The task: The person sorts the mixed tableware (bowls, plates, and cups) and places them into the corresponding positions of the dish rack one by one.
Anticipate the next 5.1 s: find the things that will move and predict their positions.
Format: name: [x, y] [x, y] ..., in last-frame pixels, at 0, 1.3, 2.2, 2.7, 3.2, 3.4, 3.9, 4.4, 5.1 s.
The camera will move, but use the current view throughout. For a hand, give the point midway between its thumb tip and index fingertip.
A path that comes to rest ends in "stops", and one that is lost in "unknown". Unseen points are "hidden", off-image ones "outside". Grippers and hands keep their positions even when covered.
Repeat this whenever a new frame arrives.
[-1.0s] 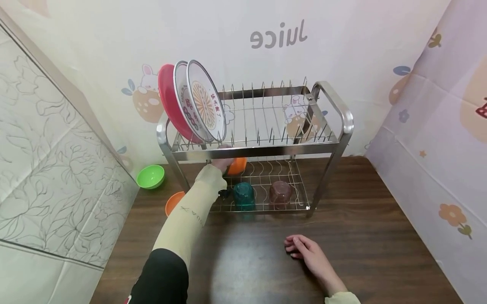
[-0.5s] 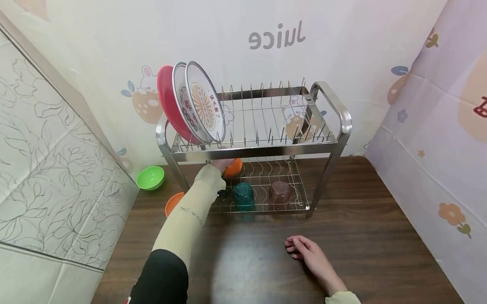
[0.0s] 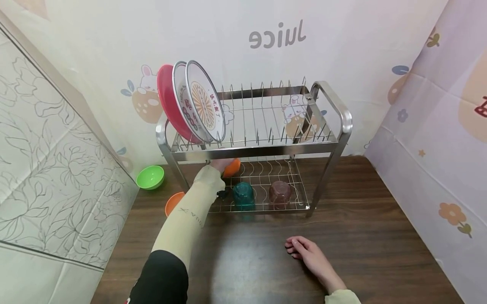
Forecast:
left hand: [244, 154] [241, 152] [242, 157] [243, 159] [250, 147] [257, 151] [270, 176] [258, 207] [210, 228]

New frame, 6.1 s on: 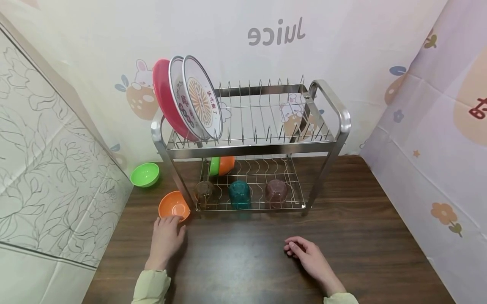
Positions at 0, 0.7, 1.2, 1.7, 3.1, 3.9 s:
small orange bowl: [174, 207] [167, 214] [168, 222] [182, 227] [253, 249] [258, 259]
left hand: [189, 224] [185, 229] [190, 235] [202, 241] [264, 267] [262, 265]
right hand: [295, 244] [293, 243] [292, 244] [290, 245] [272, 250] [271, 263]

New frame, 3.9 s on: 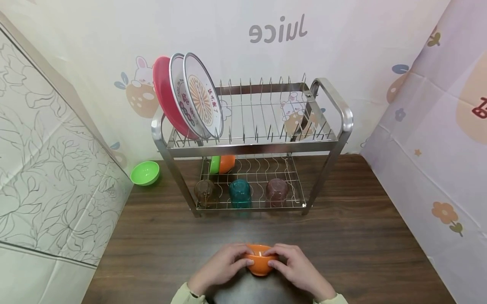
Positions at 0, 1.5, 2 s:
small orange bowl: [259, 259] [274, 232] [277, 203]
left hand: [262, 264] [253, 258] [252, 258]
right hand: [272, 262] [285, 241] [289, 212]

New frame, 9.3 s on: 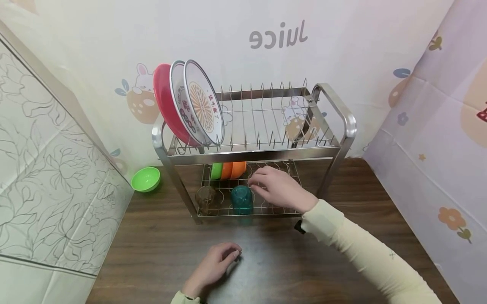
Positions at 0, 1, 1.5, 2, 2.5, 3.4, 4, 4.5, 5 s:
small green bowl: [145, 179] [145, 179] [145, 179] [145, 179] [145, 179] [147, 179] [146, 181] [147, 187] [149, 190]
left hand: [247, 254] [217, 240] [188, 225] [165, 206] [157, 195] [156, 189] [160, 191] [160, 196] [157, 199]
right hand: [258, 187] [289, 218] [293, 233] [297, 241] [297, 243] [296, 248] [294, 250] [292, 254] [292, 256]

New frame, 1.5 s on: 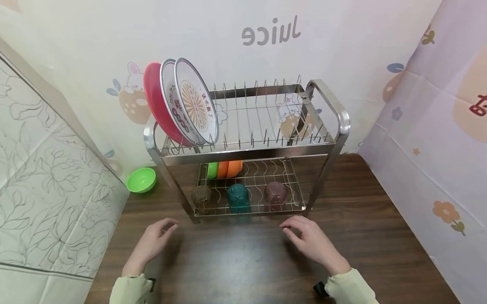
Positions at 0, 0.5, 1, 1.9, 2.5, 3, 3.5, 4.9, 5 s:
small green bowl: [142, 180] [142, 180] [142, 180] [142, 180] [141, 182] [142, 188] [144, 191] [156, 224] [159, 227]
left hand: [184, 225] [161, 207] [153, 196] [152, 190] [155, 192] [156, 197] [153, 199] [166, 238] [169, 240]
right hand: [290, 230] [294, 239] [294, 241] [293, 246] [291, 248] [289, 251] [289, 253] stops

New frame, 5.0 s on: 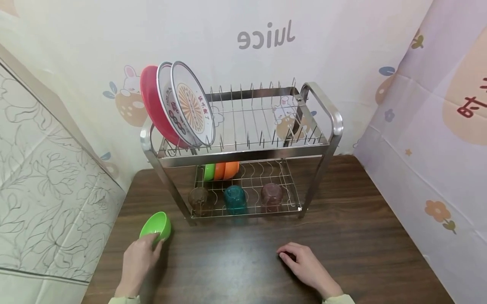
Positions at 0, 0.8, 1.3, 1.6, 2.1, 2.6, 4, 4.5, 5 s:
small green bowl: [156, 229] [181, 246] [206, 247] [219, 246] [238, 255] [246, 258] [260, 264] [270, 253] [276, 233]
left hand: [166, 242] [194, 264] [217, 269] [228, 268] [244, 278] [251, 281] [265, 279] [249, 265] [248, 270]
right hand: [286, 256] [283, 257] [281, 258] [278, 259] [278, 259] [274, 263] [270, 276] [284, 264] [293, 246]

